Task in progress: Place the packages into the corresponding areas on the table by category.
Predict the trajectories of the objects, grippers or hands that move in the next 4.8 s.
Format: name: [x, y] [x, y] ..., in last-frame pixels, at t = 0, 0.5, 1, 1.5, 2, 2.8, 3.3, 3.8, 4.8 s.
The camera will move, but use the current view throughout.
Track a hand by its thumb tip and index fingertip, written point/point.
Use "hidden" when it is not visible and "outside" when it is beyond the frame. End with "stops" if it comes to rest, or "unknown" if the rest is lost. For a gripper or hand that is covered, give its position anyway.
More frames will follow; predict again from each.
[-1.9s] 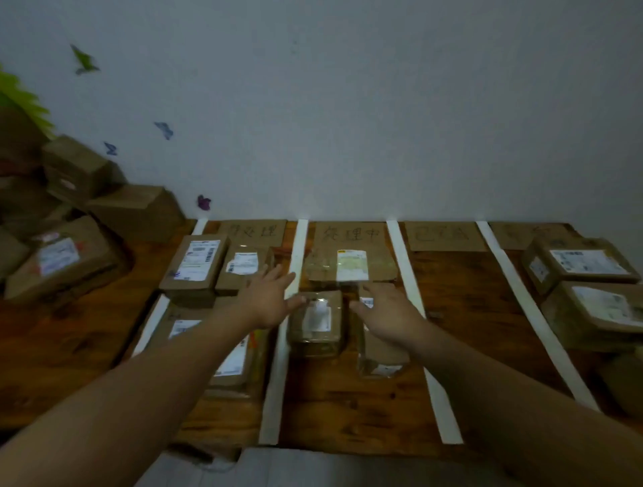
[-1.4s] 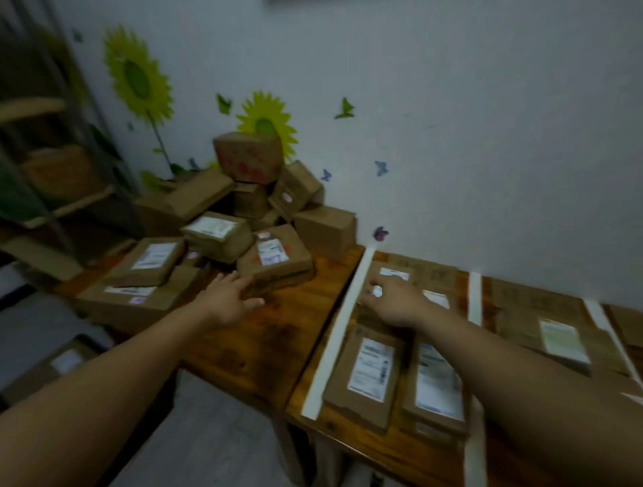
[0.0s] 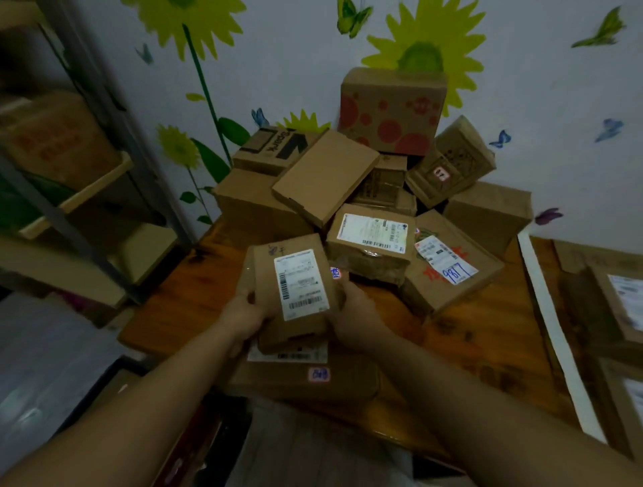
flat cardboard box with handwriting and white label: [292, 285] [465, 243] outside outside outside outside outside outside outside
left hand: [275, 306]/[268, 289] [386, 271]/[375, 217] outside outside outside outside outside outside/[641, 370] [354, 271]/[323, 235]
right hand: [317, 306]/[329, 282] [485, 290]/[509, 231] outside outside outside outside outside outside [447, 266]/[446, 238]

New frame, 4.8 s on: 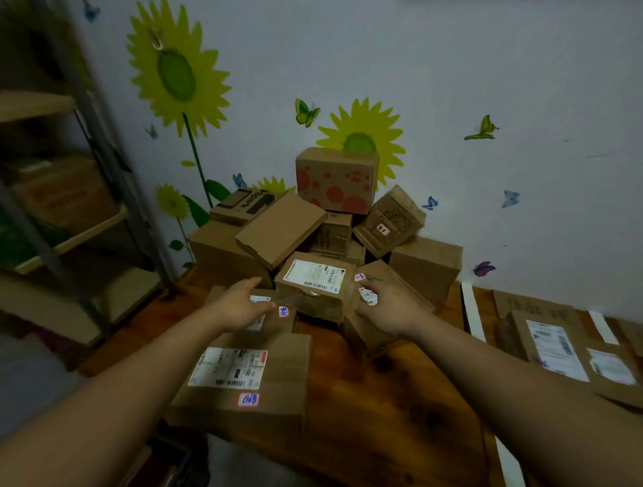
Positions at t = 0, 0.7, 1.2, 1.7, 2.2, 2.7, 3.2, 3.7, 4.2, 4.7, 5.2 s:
taped cardboard box with pale green-white label: [315, 283] [320, 280] [360, 239] [471, 251] outside outside outside outside outside outside outside
left hand: [277, 303]/[260, 274] [301, 276]/[295, 272] [327, 240]/[320, 229] [428, 288]/[422, 248] outside outside outside outside outside outside outside/[508, 409]
right hand: [351, 300]/[359, 279] [345, 287]/[347, 277] [395, 241]/[410, 207] [517, 282]/[561, 219] unknown

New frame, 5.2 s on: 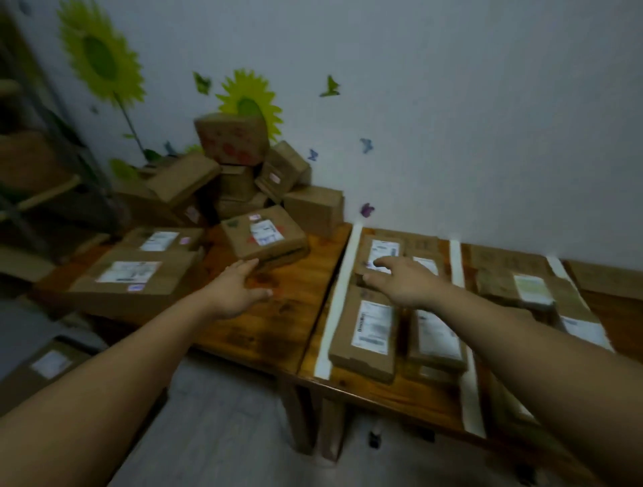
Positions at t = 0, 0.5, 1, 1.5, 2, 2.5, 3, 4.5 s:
small cardboard box with blue-cornered label: [282, 170] [282, 170] [282, 170] [290, 172] [284, 185] [269, 166] [242, 161] outside
left hand: [274, 289]/[258, 255] [196, 224]/[189, 204] [248, 163]/[250, 151] [282, 150]/[281, 144] [268, 164]/[271, 169] [247, 183]/[242, 163] [211, 173]/[208, 157] outside
right hand: [361, 273]/[372, 258] [273, 211]/[289, 200] [283, 164]/[294, 164] [297, 163]/[304, 163] [296, 170]/[297, 179] [270, 182]/[286, 171] [258, 163]/[277, 160] outside

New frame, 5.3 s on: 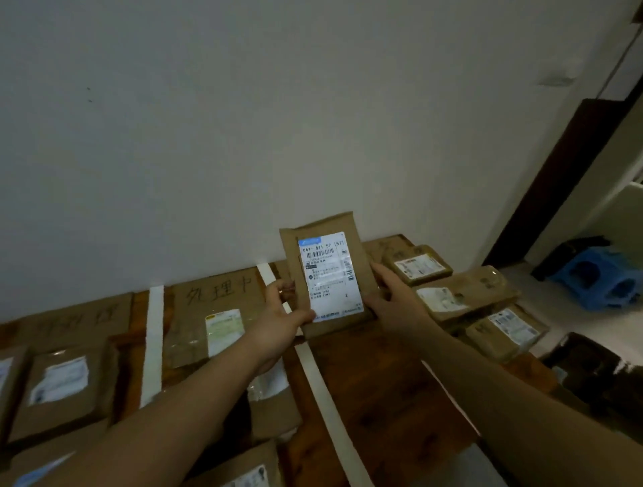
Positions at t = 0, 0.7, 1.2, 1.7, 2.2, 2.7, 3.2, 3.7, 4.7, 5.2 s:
small cardboard box with blue-cornered label: [328, 274] [345, 287] [332, 304] [321, 300] [314, 307] stops
left hand: [313, 310]/[295, 280] [343, 308]/[329, 290] [338, 327]/[315, 298] [326, 323]/[301, 296] [232, 316]/[195, 291] outside unknown
right hand: [363, 285]/[367, 255] [363, 296]/[358, 280] [349, 310]/[349, 293] [337, 307]/[338, 290] [273, 281]/[269, 257] outside outside outside unknown

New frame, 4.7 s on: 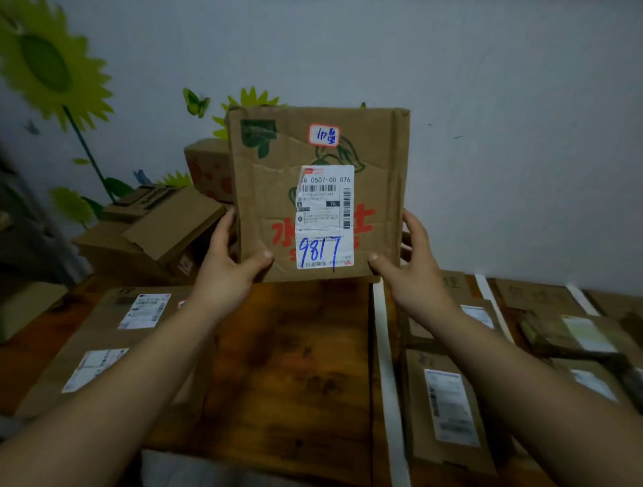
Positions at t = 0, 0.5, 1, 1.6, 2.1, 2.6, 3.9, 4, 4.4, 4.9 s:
square printed cardboard box marked 9817: [318, 194] [474, 210] outside outside outside outside hidden hidden hidden hidden
left hand: [270, 248]/[236, 205] [404, 279]/[368, 219] outside outside outside outside outside outside/[415, 460] [349, 313]/[307, 282] [329, 240]/[313, 227]
right hand: [367, 250]/[397, 203] [538, 290]/[584, 233] outside outside outside outside outside/[600, 401] [598, 424]/[549, 374] [419, 288]/[411, 271] [377, 239]/[383, 234]

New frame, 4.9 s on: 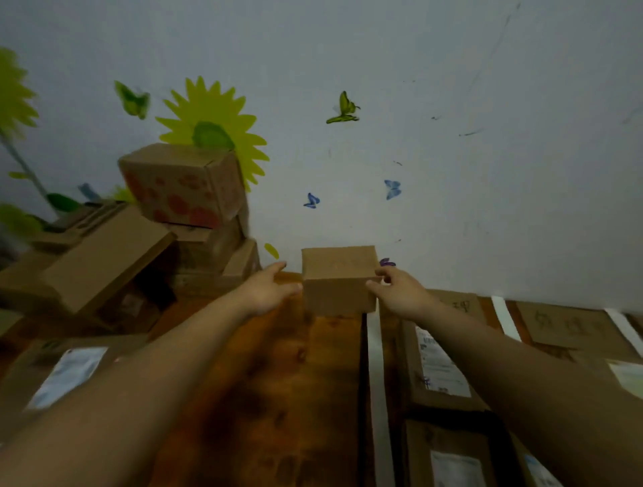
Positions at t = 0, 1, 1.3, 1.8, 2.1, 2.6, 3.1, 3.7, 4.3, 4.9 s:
plain cardboard box with red-bordered sticker: [341, 278] [309, 341] [293, 377] [270, 330] [302, 292] [359, 270] [621, 430] hidden outside outside
left hand: [301, 280]/[284, 260] [274, 331]/[267, 333] [252, 402]/[240, 382] [176, 365]/[156, 315] [194, 370]/[183, 358] outside/[221, 427] outside unknown
right hand: [366, 277]/[376, 266] [333, 336]/[345, 326] [327, 397]/[336, 377] [305, 361]/[309, 329] [319, 331]/[378, 286] [455, 475]/[484, 337] outside unknown

